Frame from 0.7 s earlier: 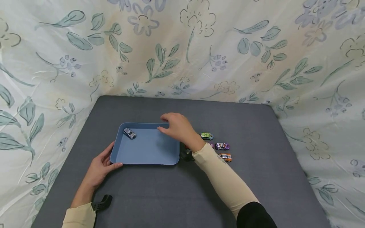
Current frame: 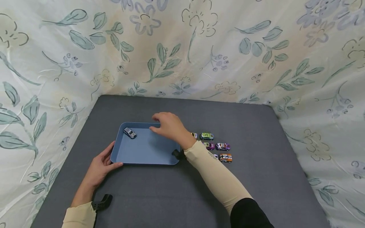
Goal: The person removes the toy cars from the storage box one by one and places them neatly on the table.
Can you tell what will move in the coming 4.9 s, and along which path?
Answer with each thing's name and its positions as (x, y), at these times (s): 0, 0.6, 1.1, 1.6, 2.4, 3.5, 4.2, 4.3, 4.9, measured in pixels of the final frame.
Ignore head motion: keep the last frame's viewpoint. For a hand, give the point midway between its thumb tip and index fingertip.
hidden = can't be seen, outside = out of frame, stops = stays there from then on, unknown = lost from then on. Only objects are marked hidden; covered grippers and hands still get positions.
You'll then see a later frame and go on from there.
silver and black toy car: (130, 133) (130, 133) (130, 133) (130, 133) (130, 132) (140, 132) (157, 130) (159, 130) (172, 131)
right hand: (151, 124) (144, 126) (140, 129) (134, 134) (133, 136) (145, 132) (161, 131) (163, 131) (177, 132)

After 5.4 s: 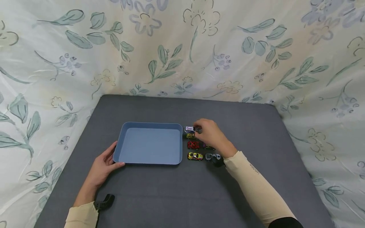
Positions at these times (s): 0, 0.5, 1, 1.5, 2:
silver and black toy car: (191, 129) (205, 129) (219, 131) (223, 134) (224, 135)
right hand: (195, 130) (210, 130) (224, 132) (228, 135) (228, 137)

